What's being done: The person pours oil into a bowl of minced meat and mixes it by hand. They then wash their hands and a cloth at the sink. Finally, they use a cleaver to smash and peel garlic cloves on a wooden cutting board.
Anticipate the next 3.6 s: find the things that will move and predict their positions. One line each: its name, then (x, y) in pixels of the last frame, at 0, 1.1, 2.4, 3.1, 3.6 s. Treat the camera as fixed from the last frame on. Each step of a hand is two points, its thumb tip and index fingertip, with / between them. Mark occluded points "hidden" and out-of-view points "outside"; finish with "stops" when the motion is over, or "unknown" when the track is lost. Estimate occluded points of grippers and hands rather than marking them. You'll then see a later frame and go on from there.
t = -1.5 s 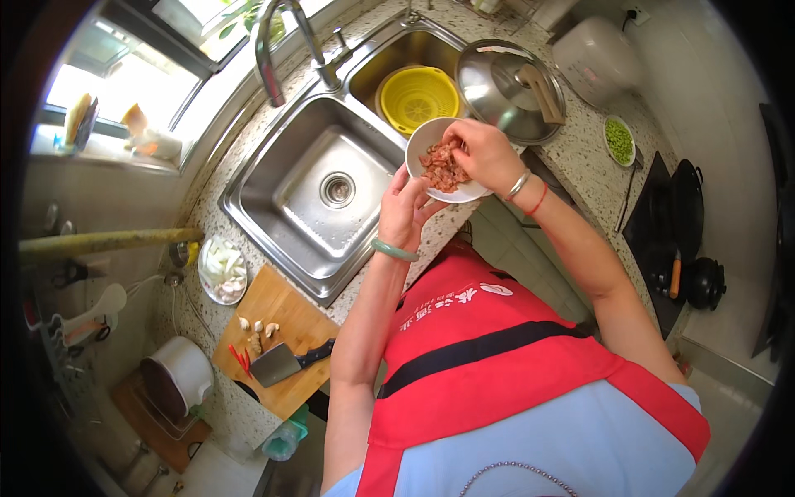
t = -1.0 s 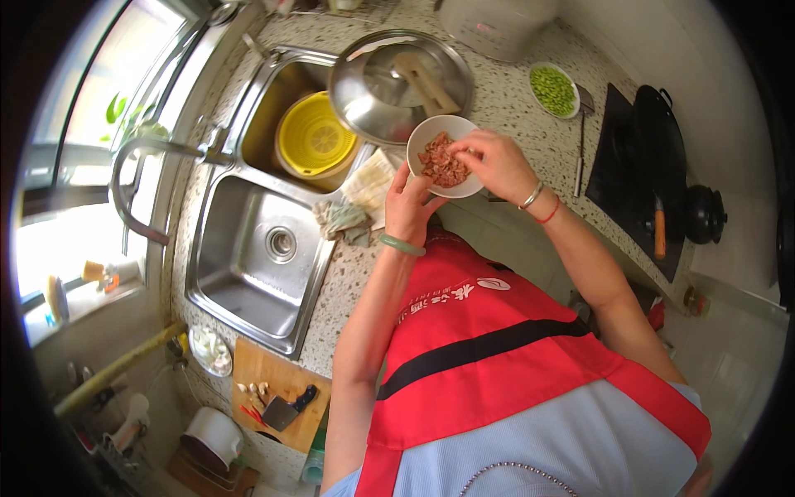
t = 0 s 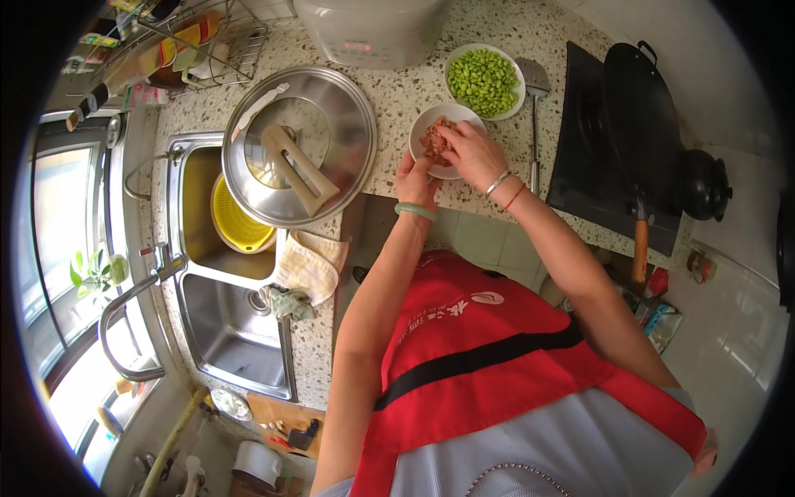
left hand: (426, 158)/(420, 141) (302, 238)/(303, 215) (192, 319)/(188, 303) (191, 329)/(187, 304) (214, 320)/(210, 308)
right hand: (446, 152)/(443, 130) (322, 193)/(310, 175) (133, 231)/(138, 207) (135, 238)/(133, 217) (209, 318)/(222, 306)

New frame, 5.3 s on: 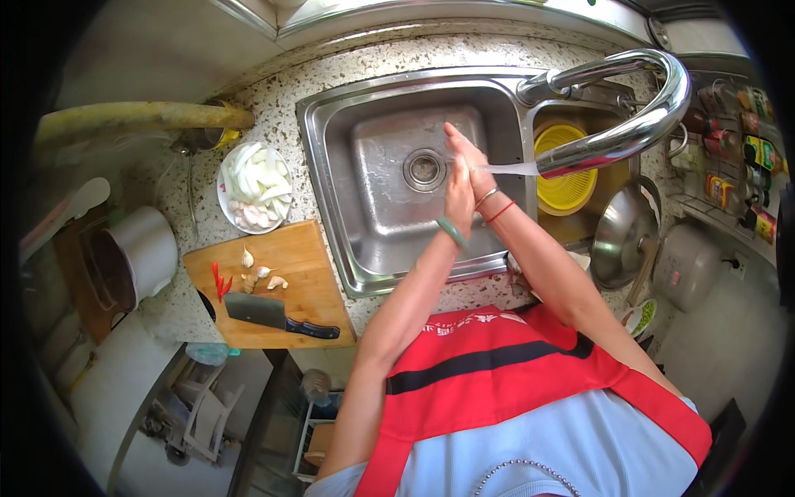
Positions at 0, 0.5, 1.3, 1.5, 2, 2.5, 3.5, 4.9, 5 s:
cream dishcloth: (579, 261) (579, 261) (579, 261) (579, 261) (579, 261) (579, 261) (579, 261) (564, 276) (557, 284)
grey-green rag: (517, 276) (517, 276) (517, 276) (517, 276) (517, 276) (517, 276) (517, 276) (521, 278) (503, 285)
left hand: (464, 162)/(459, 147) (441, 133)/(446, 124) (459, 182)/(444, 166) (466, 148)/(454, 133) (470, 171)/(468, 153) (474, 186)/(475, 165) (495, 204)/(475, 182) (521, 284)/(520, 257) (503, 252)/(496, 229)
right hand: (454, 140)/(448, 127) (452, 174)/(442, 156) (455, 172)/(440, 167) (456, 152)/(454, 131) (453, 140)/(455, 152) (467, 137)/(454, 142) (526, 222)/(531, 190) (564, 249)/(570, 246) (556, 247)/(560, 243)

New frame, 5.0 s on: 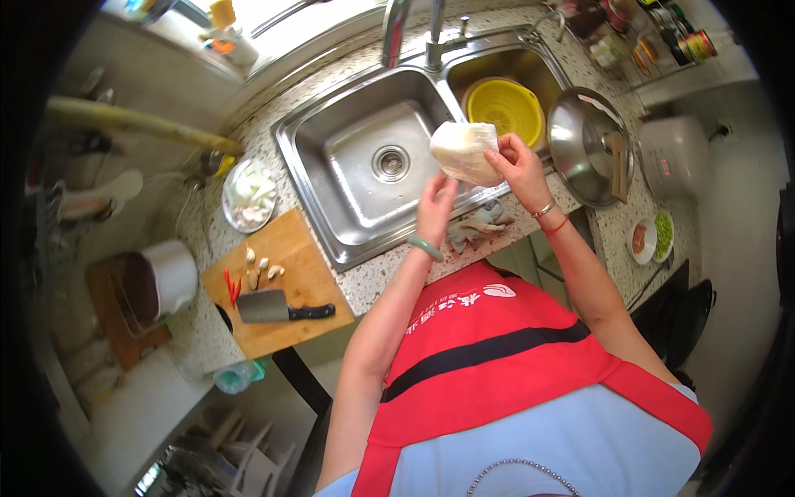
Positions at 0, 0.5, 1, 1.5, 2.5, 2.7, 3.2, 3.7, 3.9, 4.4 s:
cream dishcloth: (466, 152) (328, 209) (212, 277) (168, 296) (71, 310) (65, 292) (79, 294) stops
left hand: (451, 184)/(447, 176) (333, 207)/(324, 194) (203, 279)/(196, 249) (163, 303)/(161, 283) (70, 314)/(63, 308) (69, 298)/(61, 293) (74, 282)/(67, 279) (66, 287)/(63, 284) (73, 284)/(67, 282) (101, 342)/(95, 313)
right hand: (487, 153)/(493, 152) (359, 207)/(352, 147) (196, 251)/(203, 236) (155, 287)/(149, 256) (66, 299)/(58, 300) (65, 287)/(57, 285) (75, 297)/(66, 298) (77, 272)/(73, 269) (73, 287)/(66, 286) (94, 296)/(94, 282)

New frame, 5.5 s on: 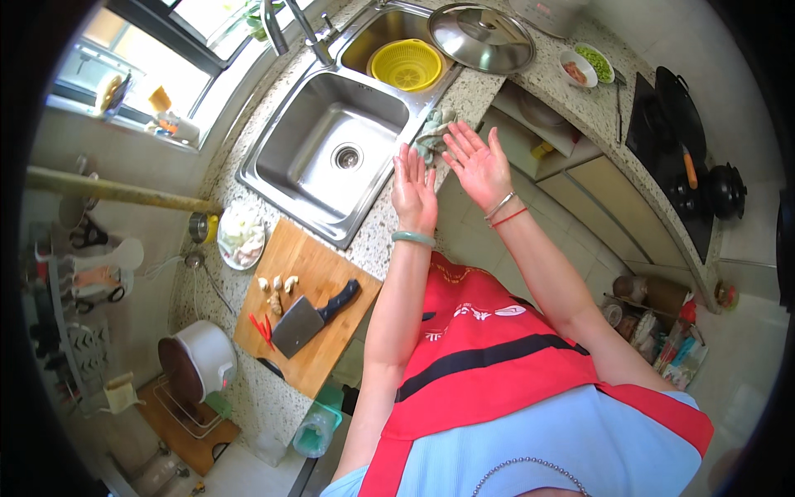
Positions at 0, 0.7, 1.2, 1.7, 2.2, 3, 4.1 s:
grey-green rag: (432, 135) (432, 92) (391, 99) (347, 70) (362, 29) (312, 63) (249, 178)
left hand: (392, 159)/(403, 146) (423, 90)/(429, 90) (385, 105)/(389, 105) (343, 67)/(342, 68) (355, 36)/(353, 41) (313, 68)/(307, 67) (260, 166)/(245, 181)
right hand: (496, 127)/(458, 123) (435, 102)/(434, 94) (403, 110)/(400, 97) (353, 78)/(350, 69) (363, 36)/(363, 26) (323, 85)/(314, 67) (265, 192)/(252, 180)

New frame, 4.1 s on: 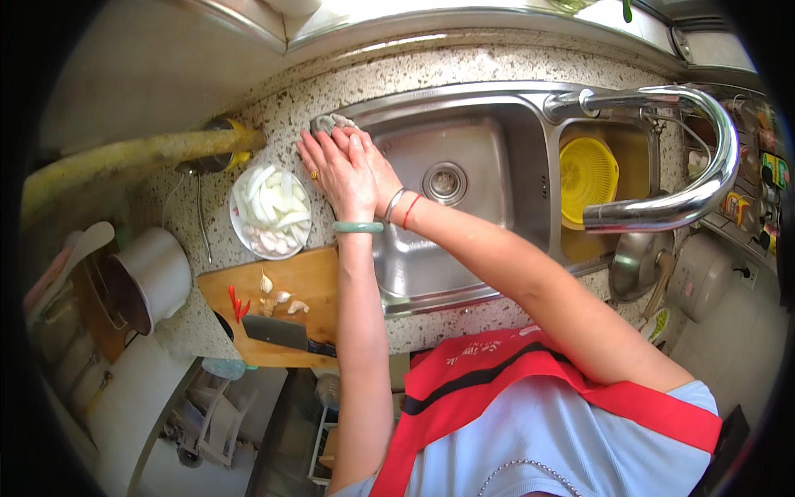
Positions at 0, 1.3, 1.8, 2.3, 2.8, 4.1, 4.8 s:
grey-green rag: (330, 127) (524, 208) (511, 166) (502, 176) (449, 171) (458, 172) (483, 205)
chrome faucet handle: (613, 108) (613, 108) (602, 97) (602, 104) stops
left hand: (358, 136)/(322, 128) (519, 197)/(509, 200) (505, 152)/(486, 147) (482, 148)/(490, 154) (446, 167)/(461, 177) (435, 183)/(455, 187) (487, 192)/(501, 200)
right hand: (338, 175)/(332, 139) (552, 179)/(540, 185) (602, 83)/(606, 97) (521, 152)/(528, 137) (458, 166)/(463, 172) (465, 191)/(465, 187) (482, 186)/(461, 190)

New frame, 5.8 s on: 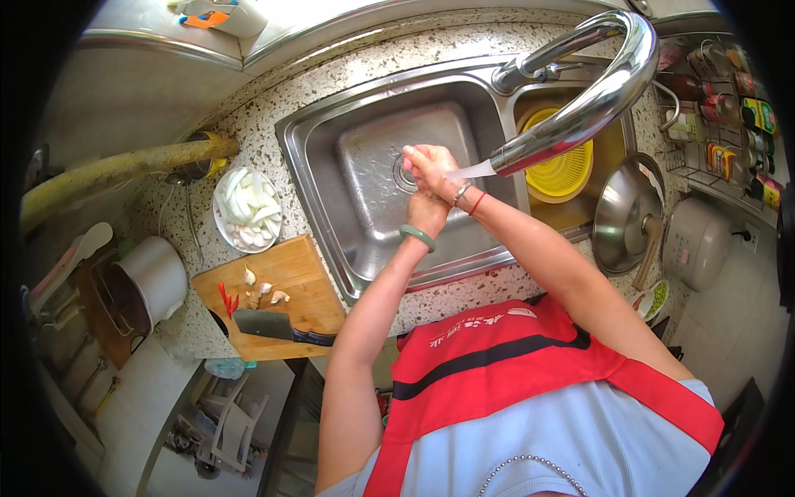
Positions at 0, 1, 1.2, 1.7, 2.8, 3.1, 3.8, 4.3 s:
grey-green rag: (422, 179) (489, 166) (519, 127) (499, 153) (528, 225) (559, 225) (515, 211) (499, 147)
left hand: (451, 187)/(445, 190) (490, 164)/(493, 162) (519, 134)/(519, 127) (482, 151)/(487, 137) (517, 239)/(507, 227) (542, 237)/(548, 228) (498, 234)/(490, 217) (496, 155)/(488, 151)
right hand: (405, 147)/(407, 166) (538, 98)/(537, 88) (568, 69)/(575, 59) (504, 142)/(510, 120) (542, 242)/(549, 235) (561, 240)/(568, 235) (514, 242)/(522, 237) (508, 164)/(515, 161)

